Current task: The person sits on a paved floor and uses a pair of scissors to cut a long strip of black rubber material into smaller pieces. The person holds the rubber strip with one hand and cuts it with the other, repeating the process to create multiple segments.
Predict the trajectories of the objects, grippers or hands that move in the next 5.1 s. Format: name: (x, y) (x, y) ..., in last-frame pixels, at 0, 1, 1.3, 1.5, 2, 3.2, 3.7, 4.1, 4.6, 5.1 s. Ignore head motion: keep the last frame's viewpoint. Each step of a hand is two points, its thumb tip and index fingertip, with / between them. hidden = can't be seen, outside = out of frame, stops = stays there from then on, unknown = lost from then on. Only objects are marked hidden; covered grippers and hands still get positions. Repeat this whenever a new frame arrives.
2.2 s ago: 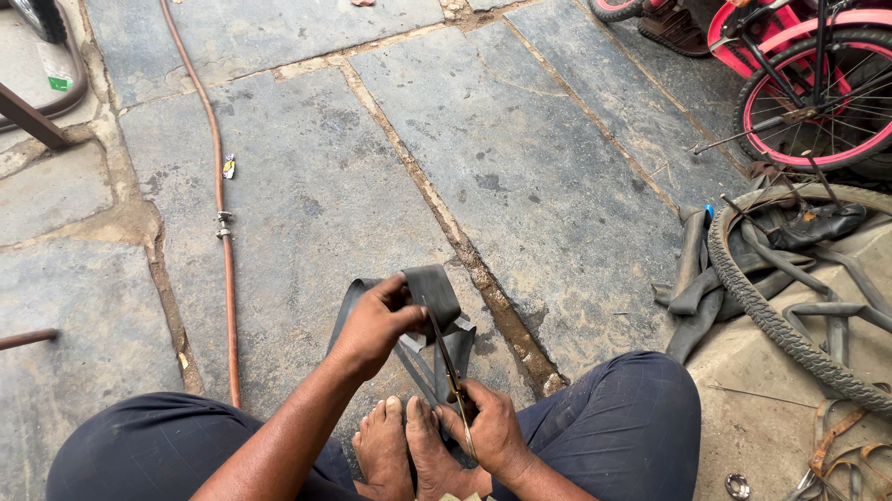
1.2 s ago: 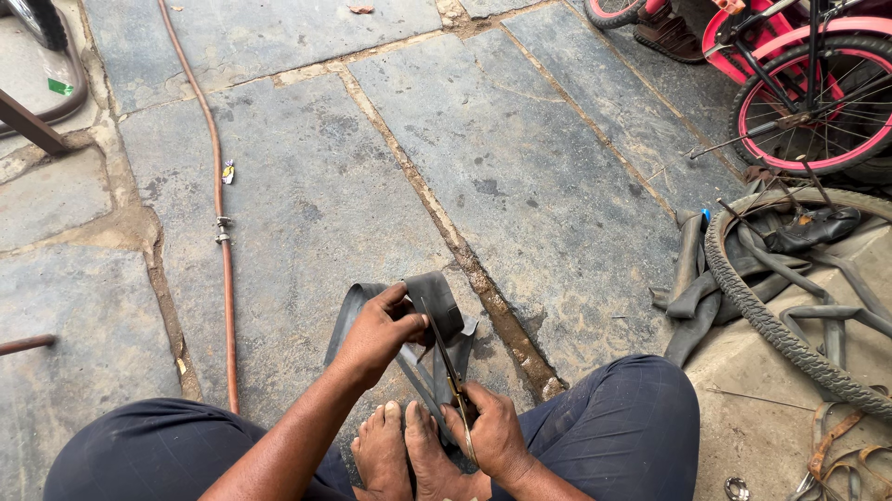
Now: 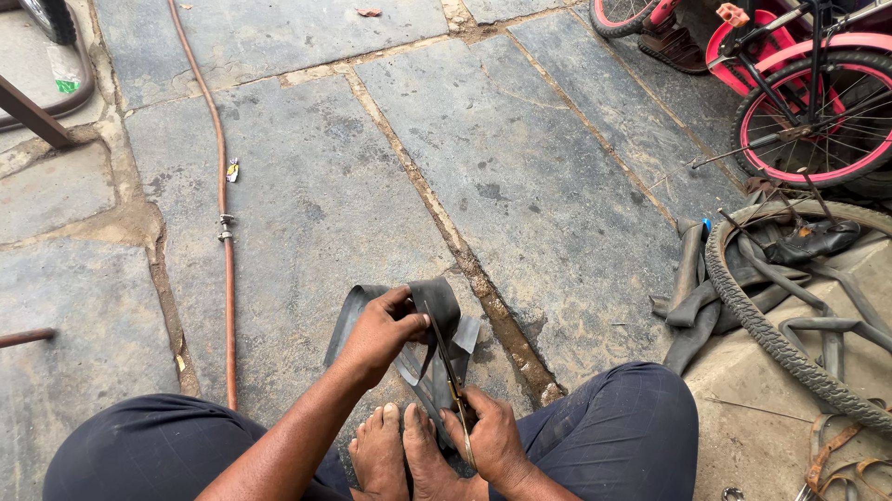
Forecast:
left hand: (426, 321)/(424, 292) (432, 329)/(433, 295) (423, 317)/(427, 292) (433, 333)/(436, 300) (428, 324)/(428, 296) (426, 322)/(429, 293) (425, 319)/(427, 298) stops

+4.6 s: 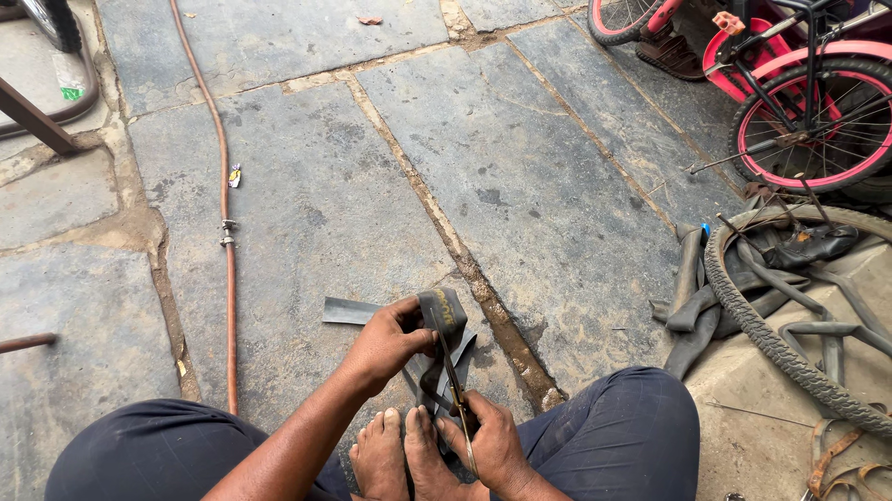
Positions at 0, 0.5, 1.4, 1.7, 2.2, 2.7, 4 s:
left hand: (434, 336)/(438, 307) (432, 336)/(433, 304) (427, 328)/(428, 297) (432, 337)/(434, 303) (427, 324)/(430, 301) stops

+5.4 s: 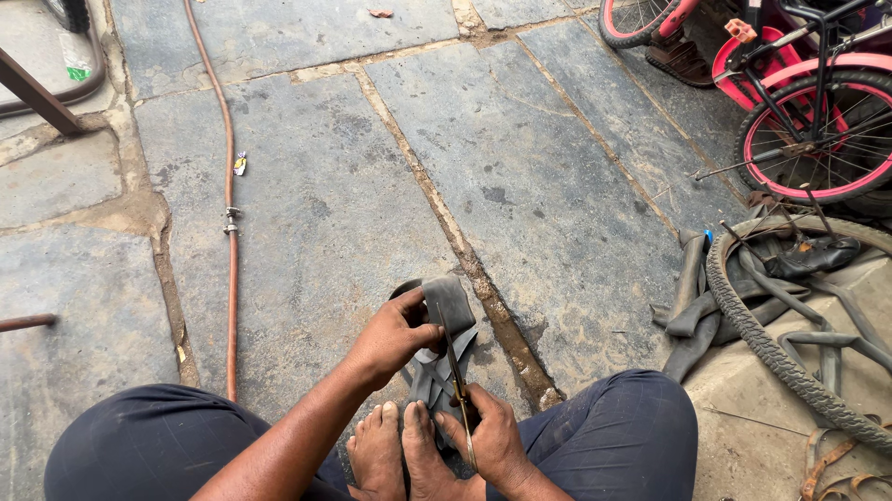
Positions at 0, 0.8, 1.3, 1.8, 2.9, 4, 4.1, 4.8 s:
left hand: (437, 332)/(440, 296) (434, 332)/(441, 299) (434, 334)/(440, 299) (429, 326)/(435, 299) (428, 317)/(432, 291) (430, 320)/(435, 294) (429, 315)/(435, 291) (431, 322)/(433, 290)

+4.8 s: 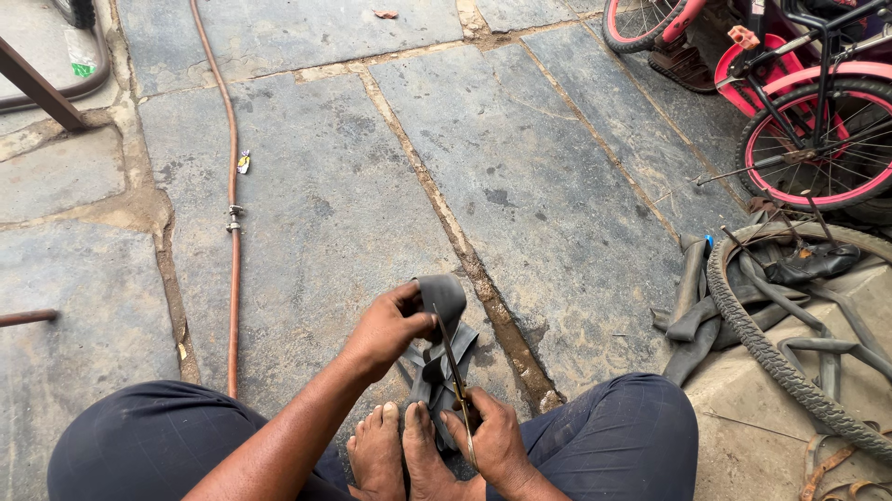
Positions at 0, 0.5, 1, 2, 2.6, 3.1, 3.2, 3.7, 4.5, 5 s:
left hand: (433, 322)/(435, 290) (431, 314)/(437, 291) (434, 320)/(439, 295) (441, 333)/(449, 303) (442, 334)/(447, 304) (440, 327)/(447, 303) (441, 329)/(450, 303) (436, 325)/(443, 298) (439, 330)/(445, 309) (432, 320)/(437, 295)

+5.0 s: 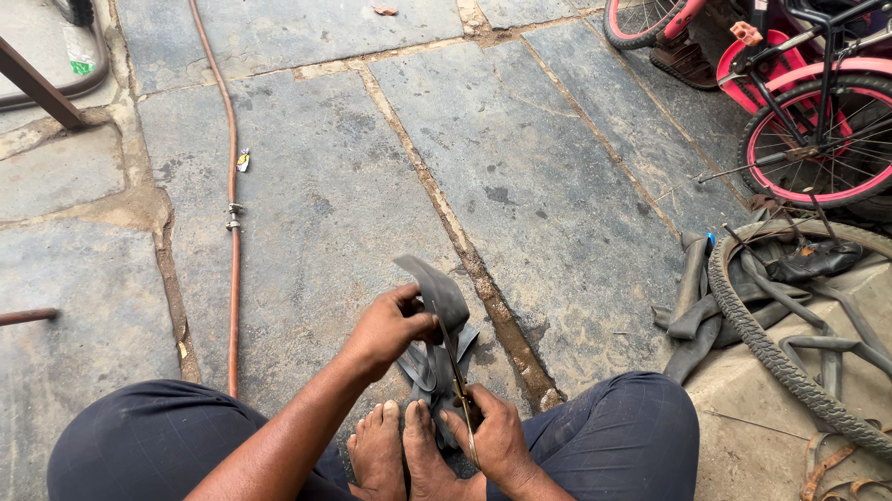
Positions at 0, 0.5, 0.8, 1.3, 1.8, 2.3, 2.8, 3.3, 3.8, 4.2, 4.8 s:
wide black rubber strip: (442, 309) (441, 309) (448, 318) (446, 309) (443, 306) (442, 309) (445, 311) (447, 312) (445, 315) (440, 324) (441, 333)
left hand: (433, 319)/(438, 294) (431, 313)/(439, 294) (439, 328)/(446, 299) (436, 326)/(441, 303) (433, 317)/(436, 298) (431, 317)/(435, 297) (437, 325)/(433, 311) (440, 320)/(436, 325) stops

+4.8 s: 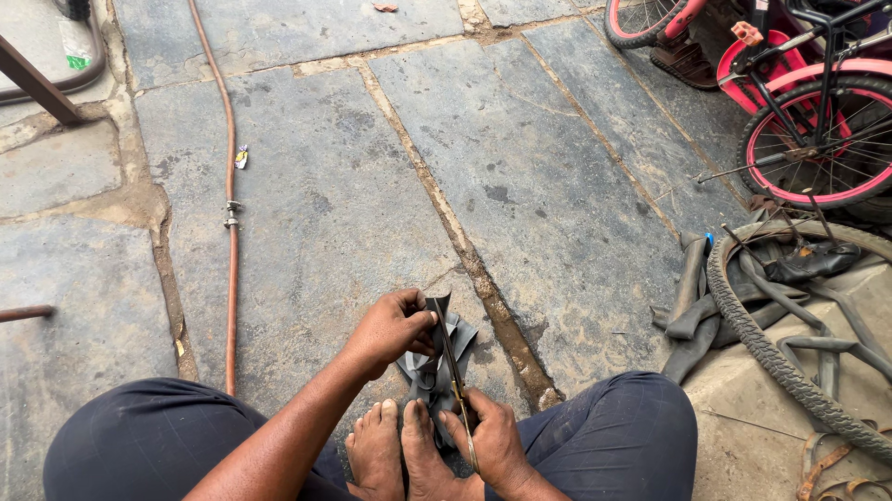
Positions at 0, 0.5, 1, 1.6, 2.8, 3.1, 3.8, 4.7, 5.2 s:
metal scissors: (457, 388) (457, 384) (458, 382) (451, 381) (452, 382) (467, 379) outside hidden hidden
wide black rubber strip: (440, 331) (442, 341) (440, 354) stops
narrow black rubber strip: hidden hidden (408, 346) (407, 348) (410, 350) (411, 349) (371, 316) (303, 328) (614, 296)
left hand: (432, 314)/(431, 319) (436, 321)/(433, 326) (428, 314)/(426, 318) (431, 326)/(427, 331) (431, 332)/(429, 337) (432, 323)/(429, 329) (369, 267)/(370, 274) (30, 205)/(86, 220) (473, 397)/(463, 385)
right hand: (441, 415)/(453, 411) (440, 414)/(454, 412) (439, 415)/(454, 410) (430, 418)/(446, 409) (429, 417)/(447, 405) (452, 401)/(468, 404) (689, 493)/(733, 500) (455, 366)/(456, 364) (868, 262)/(832, 230)

